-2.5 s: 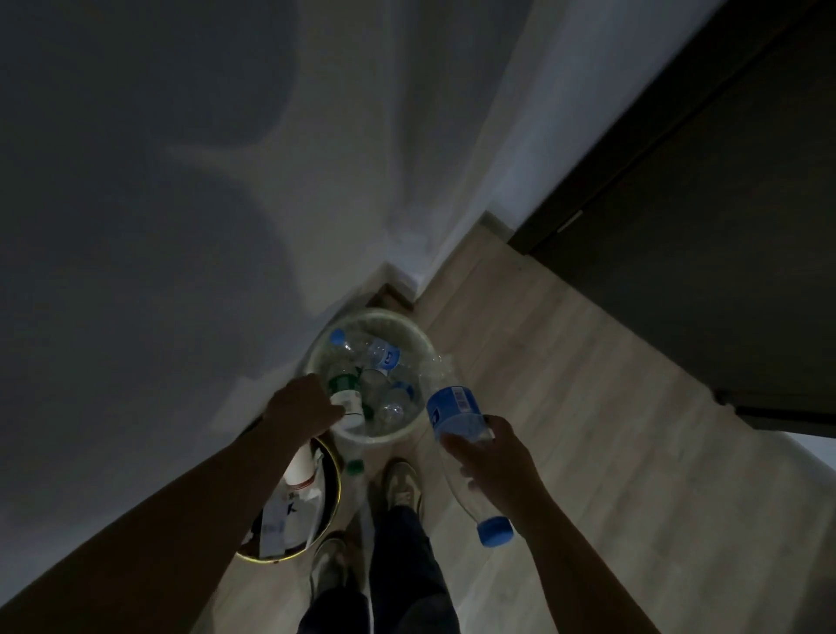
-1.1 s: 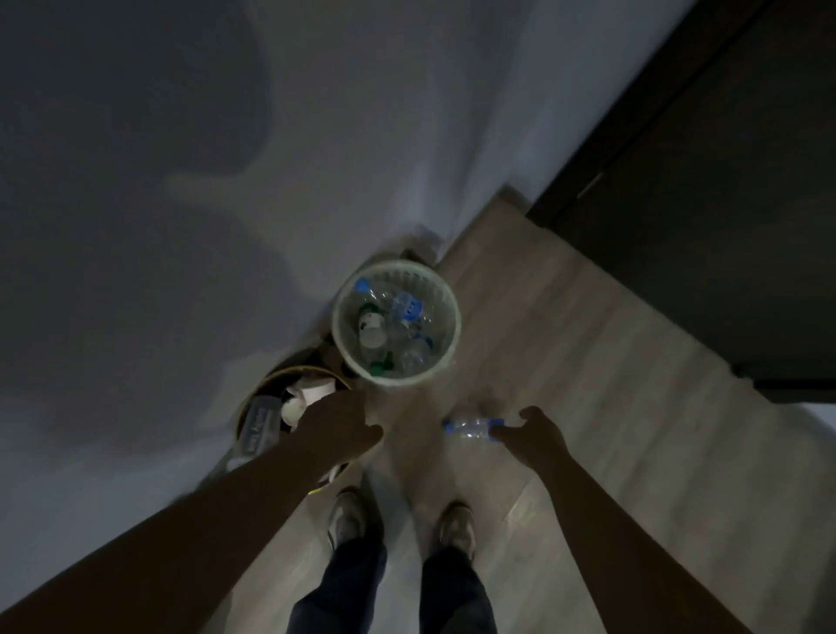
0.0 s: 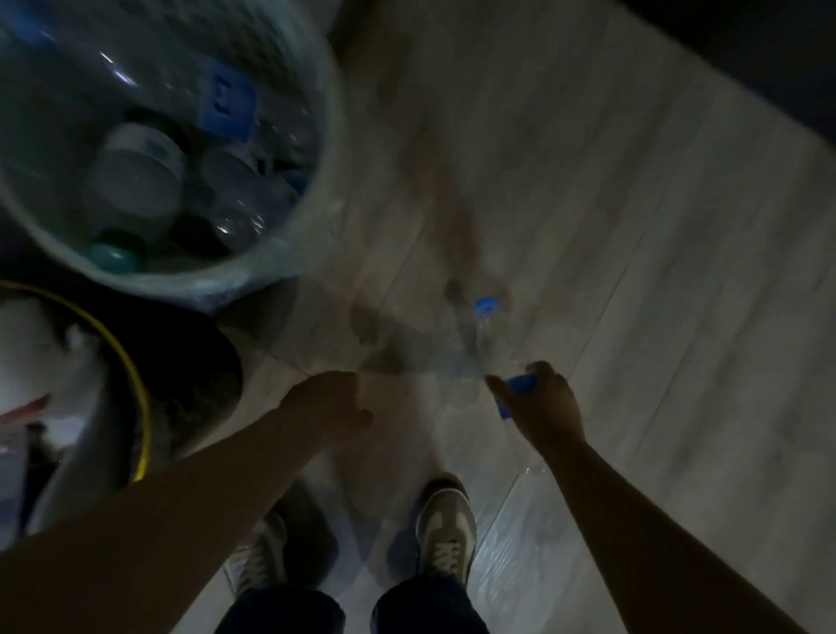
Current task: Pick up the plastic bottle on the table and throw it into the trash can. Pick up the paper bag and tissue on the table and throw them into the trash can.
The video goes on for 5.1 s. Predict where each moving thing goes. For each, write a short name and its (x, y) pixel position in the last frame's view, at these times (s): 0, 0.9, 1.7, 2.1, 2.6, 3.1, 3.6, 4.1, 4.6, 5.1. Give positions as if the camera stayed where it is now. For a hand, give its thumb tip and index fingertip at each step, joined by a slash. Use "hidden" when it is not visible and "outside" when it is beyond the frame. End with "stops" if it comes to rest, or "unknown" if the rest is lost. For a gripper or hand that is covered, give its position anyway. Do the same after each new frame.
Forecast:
clear plastic bottle with blue label and cap: (511, 375) (169, 166) hidden hidden hidden hidden hidden hidden hidden hidden
left hand: (374, 405)/(358, 374) outside unknown
right hand: (483, 378)/(522, 368) (78, 120)/(202, 133) unknown

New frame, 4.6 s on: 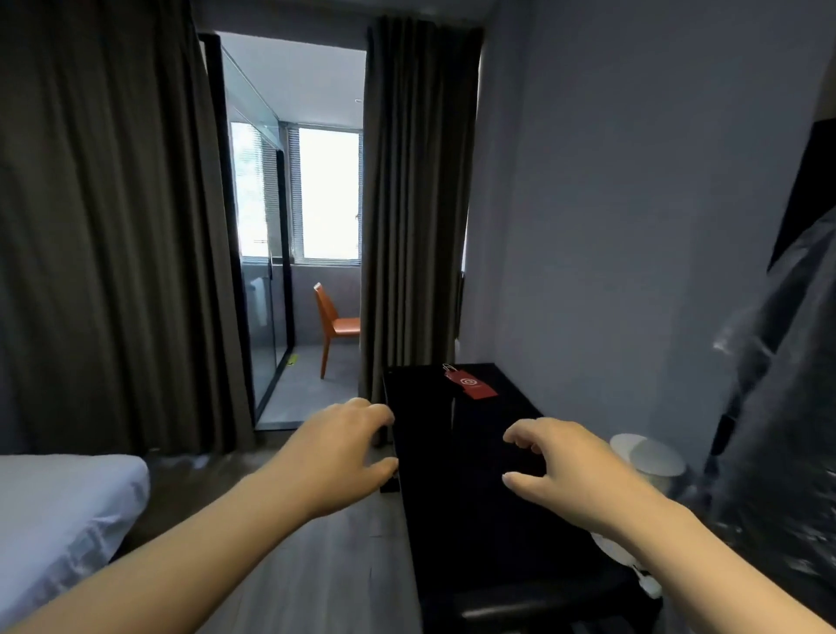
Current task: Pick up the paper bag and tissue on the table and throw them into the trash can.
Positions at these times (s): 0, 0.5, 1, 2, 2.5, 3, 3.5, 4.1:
red paper bag: (472, 383) (472, 383) (472, 383) (472, 383) (472, 383) (468, 382) (469, 391) (490, 385)
crumpled white tissue: hidden hidden hidden (581, 459) (521, 421) (480, 380) (483, 384) (465, 389)
left hand: (406, 451)/(405, 406) (420, 382)/(421, 365) (426, 363)/(433, 354) (514, 404)/(522, 402) (485, 397)/(492, 396) (457, 374)/(471, 370) (459, 387)/(486, 380) (467, 368)/(507, 368)
right hand: (500, 468)/(495, 428) (479, 400)/(479, 384) (470, 389)/(480, 382) (568, 462)/(584, 462) (521, 420)/(521, 420) (479, 381)/(479, 379) (483, 385)/(481, 383) (467, 389)/(460, 390)

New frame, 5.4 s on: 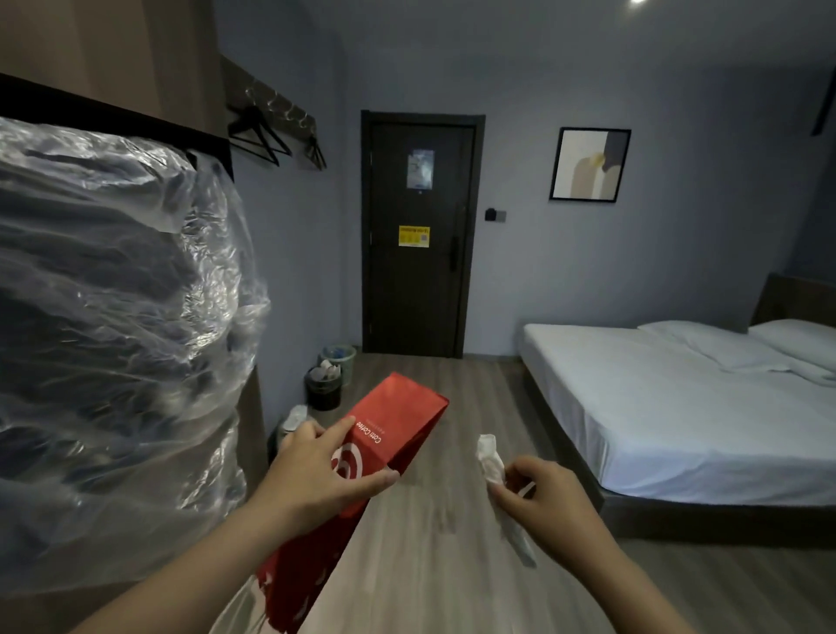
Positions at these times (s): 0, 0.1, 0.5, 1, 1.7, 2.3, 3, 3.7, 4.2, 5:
red paper bag: (342, 486) (345, 452) (401, 389) (403, 352) (387, 315) (366, 297) (328, 301) (319, 334) (320, 366) (324, 370)
crumpled white tissue: (500, 490) (485, 459) (494, 379) (471, 336) (437, 297) (403, 278) (363, 281) (349, 314) (337, 347) (335, 355)
left hand: (394, 475)/(355, 402) (390, 432)/(354, 380) (438, 369)/(408, 352) (431, 334)/(404, 328) (407, 301)/(387, 300) (382, 283)/(360, 286) (342, 289)/(324, 293) (330, 325)/(316, 333) (325, 354)/(312, 364) (329, 363)/(316, 365)
right hand: (489, 485)/(505, 499) (477, 455)/(491, 467) (490, 377)/(496, 384) (471, 335)/(476, 340) (437, 297)/(441, 299) (403, 277)/(406, 279) (362, 281)/(364, 280) (348, 313)/(349, 313) (338, 346)/(339, 347) (343, 352)/(342, 353)

